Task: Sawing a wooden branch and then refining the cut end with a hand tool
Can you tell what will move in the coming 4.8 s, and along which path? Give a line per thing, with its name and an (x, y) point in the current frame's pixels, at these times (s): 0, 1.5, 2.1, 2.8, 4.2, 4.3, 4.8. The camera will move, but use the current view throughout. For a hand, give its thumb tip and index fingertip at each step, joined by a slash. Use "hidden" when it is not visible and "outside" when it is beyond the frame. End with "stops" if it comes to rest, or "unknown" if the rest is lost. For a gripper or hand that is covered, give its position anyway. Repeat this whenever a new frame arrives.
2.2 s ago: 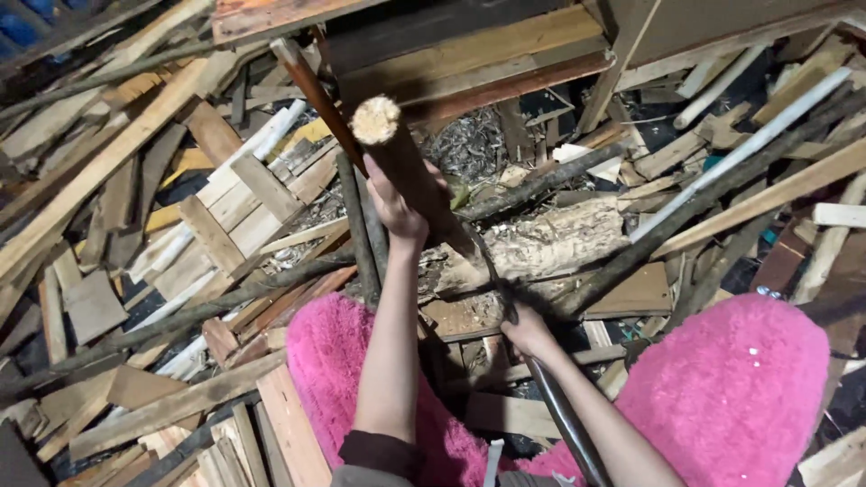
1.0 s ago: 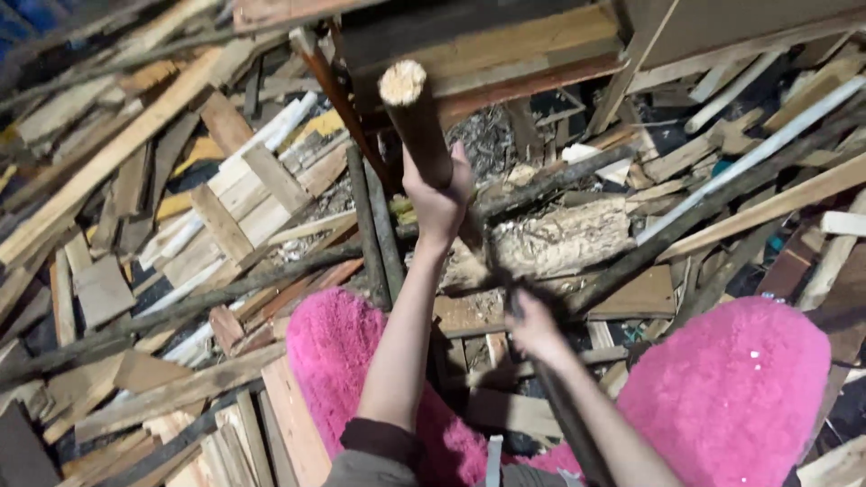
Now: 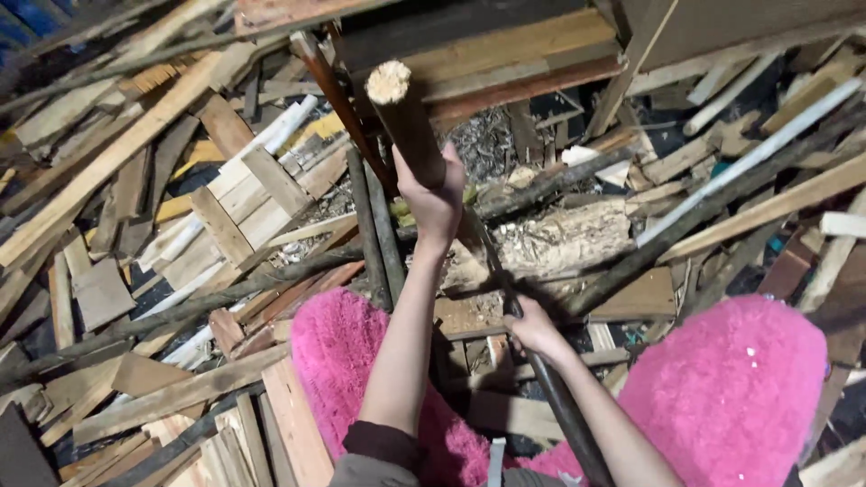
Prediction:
thick wooden branch: (426, 165) (425, 180) (422, 176) (409, 162) (398, 161) (400, 163) (405, 170)
long-handled curved machete: (524, 329) (521, 327) (524, 335) (533, 295) (528, 294) (519, 315) (520, 328)
left hand: (450, 148)/(426, 127) (451, 156)/(443, 166) (452, 161)/(450, 169) (438, 160)/(437, 163) (420, 144)/(421, 152) (421, 145)/(418, 151) (428, 156)/(418, 157)
right hand: (508, 320)/(508, 321) (510, 322)/(514, 320) (505, 324)/(510, 322) (516, 295)/(511, 284) (509, 292)/(506, 284) (503, 303)/(503, 295) (504, 315)/(507, 323)

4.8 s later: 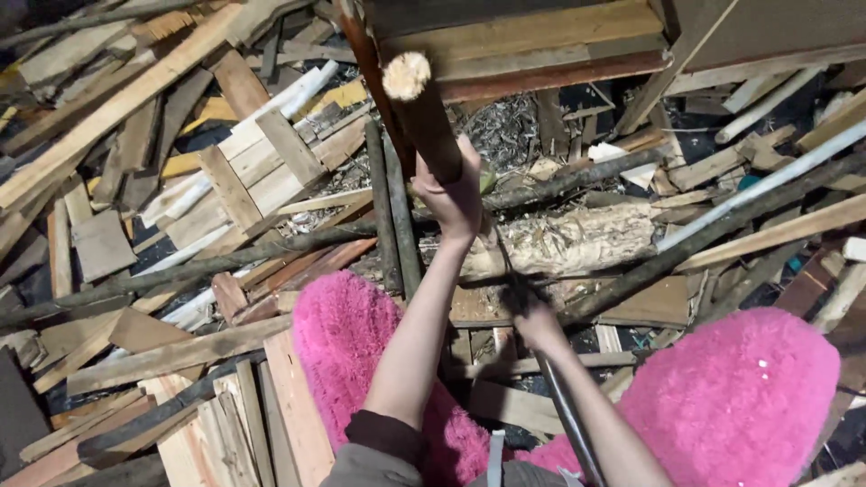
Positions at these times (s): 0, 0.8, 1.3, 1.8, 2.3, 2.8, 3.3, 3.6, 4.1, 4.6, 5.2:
thick wooden branch: (444, 158) (449, 158) (433, 151) (435, 154) (428, 153) (447, 148) (435, 160) (433, 140) (449, 165) (449, 164) (457, 188)
long-handled curved machete: (533, 331) (550, 297) (548, 297) (539, 304) (537, 312) (535, 325) (537, 329) (537, 327) (558, 313) (539, 325) (550, 312)
left hand: (469, 146)/(459, 146) (474, 146)/(476, 157) (467, 151)/(464, 164) (470, 156)/(460, 155) (450, 154)/(453, 153) (442, 162)/(479, 154) (409, 175)/(471, 173) (452, 144)/(460, 136) (486, 137)/(472, 126) (480, 142)/(470, 151) (485, 164)/(479, 168)
right hand: (518, 316)/(520, 324) (531, 297)/(537, 269) (528, 297)/(526, 285) (522, 300)/(521, 289) (521, 306)/(521, 290) (522, 316)/(526, 298) (520, 315)/(524, 298) (520, 308)/(521, 313) (544, 292)/(536, 297) (539, 317)/(529, 314) (537, 295)/(533, 306)

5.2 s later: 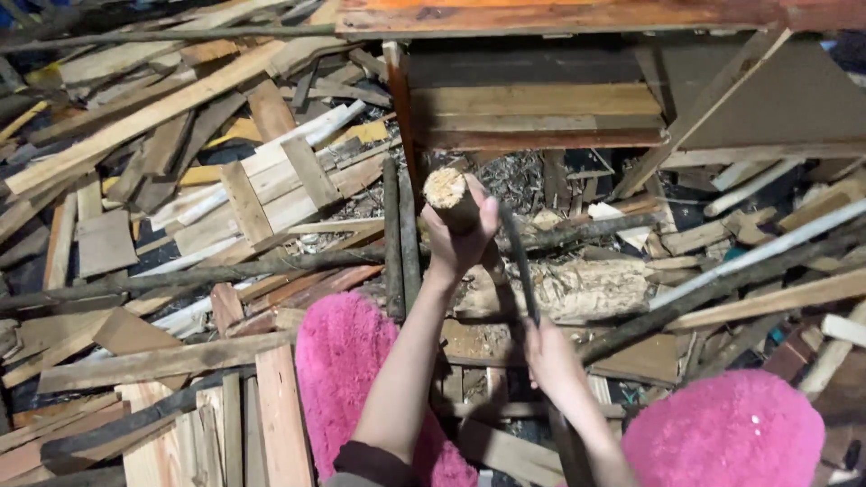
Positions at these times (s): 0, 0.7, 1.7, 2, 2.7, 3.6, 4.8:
thick wooden branch: (464, 221) (451, 228) (457, 219) (452, 219) (460, 198) (443, 208) (468, 210)
long-handled curved machete: (540, 345) (528, 364) (539, 347) (540, 356) (540, 345) (531, 354) (542, 363)
left hand: (492, 200)/(485, 204) (475, 201)/(463, 216) (478, 204)/(471, 200) (463, 194)/(455, 197) (468, 174)/(465, 172) (458, 174)/(453, 184) (490, 196)/(484, 205)
right hand: (528, 327)/(524, 339) (523, 354)/(518, 338) (536, 342)/(532, 323) (530, 354)/(529, 332) (530, 330)/(533, 314) (524, 341)/(524, 323) (537, 346)/(530, 347)

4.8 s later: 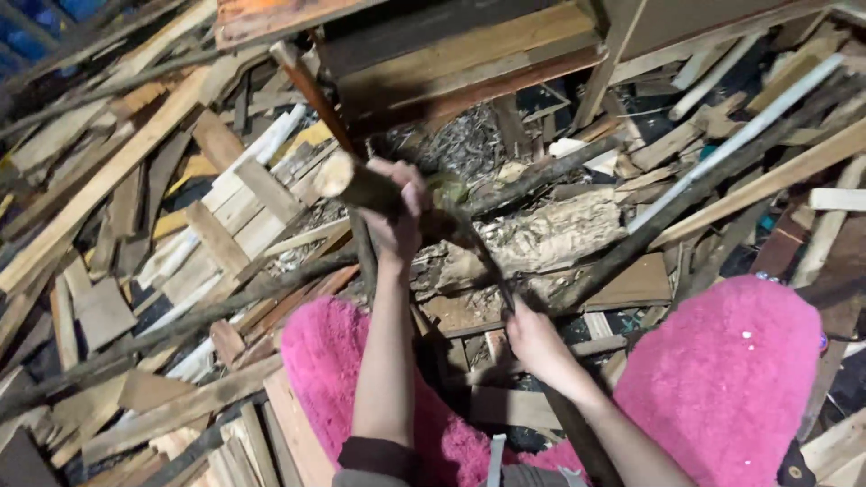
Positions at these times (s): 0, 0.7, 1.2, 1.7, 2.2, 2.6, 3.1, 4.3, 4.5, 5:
thick wooden branch: (395, 200) (389, 194) (382, 197) (373, 201) (374, 196) (373, 190) (377, 190) (394, 191) (390, 196) (379, 199)
long-handled curved machete: (522, 329) (533, 319) (530, 312) (513, 318) (514, 316) (512, 312) (517, 315) (534, 302) (518, 322) (523, 318)
left hand: (412, 181)/(412, 191) (398, 176)/(400, 185) (392, 176)/(396, 187) (373, 172)/(382, 186) (373, 171)/(381, 186) (382, 166)/(385, 180) (382, 163)/(386, 174) (410, 176)/(412, 179) (400, 178)/(404, 182) (386, 175)/(393, 176)
right hand: (513, 314)/(509, 315) (517, 307)/(513, 302) (517, 300)/(510, 299) (516, 312)/(515, 287) (504, 307)/(504, 292) (498, 305)/(498, 286) (506, 301)/(505, 297) (520, 301)/(513, 298) (509, 312)/(504, 305) (509, 307)/(511, 303)

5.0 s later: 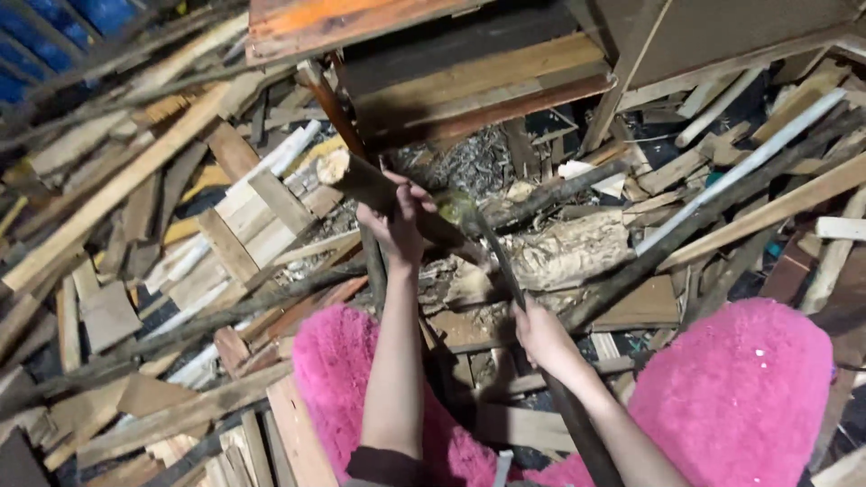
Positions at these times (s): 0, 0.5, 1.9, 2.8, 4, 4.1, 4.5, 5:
thick wooden branch: (396, 204) (395, 199) (400, 197) (390, 197) (383, 189) (380, 184) (388, 188) (393, 191)
long-handled curved machete: (530, 329) (527, 332) (528, 329) (539, 319) (518, 317) (520, 312) (515, 310) (508, 330)
left hand: (406, 182)/(411, 183) (394, 178)/(401, 170) (386, 185)/(413, 178) (369, 202)/(410, 186) (362, 190)/(402, 176) (364, 188)/(403, 174) (373, 184)/(407, 174) (378, 183)/(410, 173)
right hand: (517, 317)/(519, 313) (510, 318)/(505, 321) (518, 314)/(514, 322) (517, 314)/(523, 298) (499, 306)/(497, 292) (506, 306)/(499, 290) (493, 296)/(488, 297) (495, 312)/(490, 306)

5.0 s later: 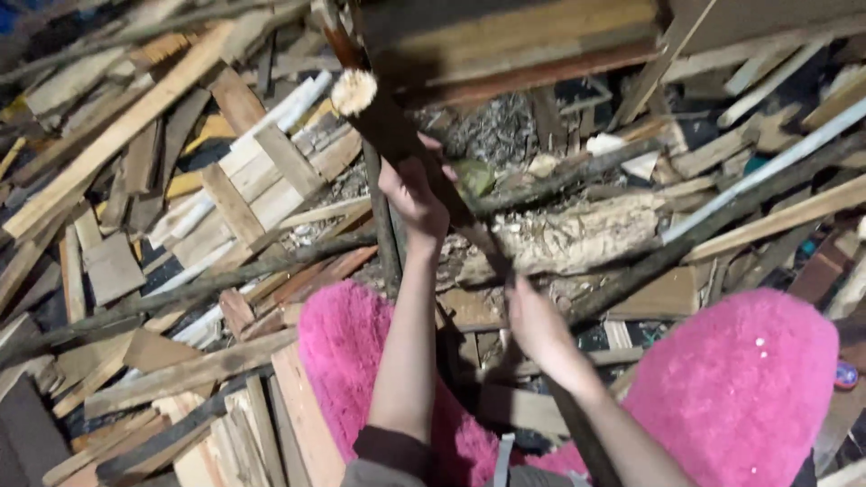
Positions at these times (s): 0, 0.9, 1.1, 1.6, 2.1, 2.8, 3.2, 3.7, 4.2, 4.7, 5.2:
thick wooden branch: (415, 162) (401, 166) (405, 176) (431, 151) (425, 173) (418, 187) (420, 174) (423, 178) (428, 171) stops
long-handled curved machete: (525, 314) (524, 317) (525, 317) (533, 321) (540, 325) (546, 321) (547, 310) (551, 299) (543, 302) (543, 309) (537, 315)
left hand: (400, 153)/(435, 142) (400, 152)/(413, 148) (407, 154)/(414, 153) (427, 147)/(429, 119) (440, 158)/(442, 141) (420, 185)/(447, 175) (421, 173)/(451, 167) (424, 155)/(447, 164) (433, 152)/(455, 167) stops
right hand: (513, 295)/(507, 288) (513, 308)/(511, 288) (515, 301)/(515, 283) (523, 313)/(523, 308) (530, 314)/(523, 300) (528, 301)/(525, 298) (533, 299)/(531, 299) (539, 284)/(529, 288) (524, 290)/(519, 287) (532, 292)/(527, 279) (521, 309)/(522, 284)

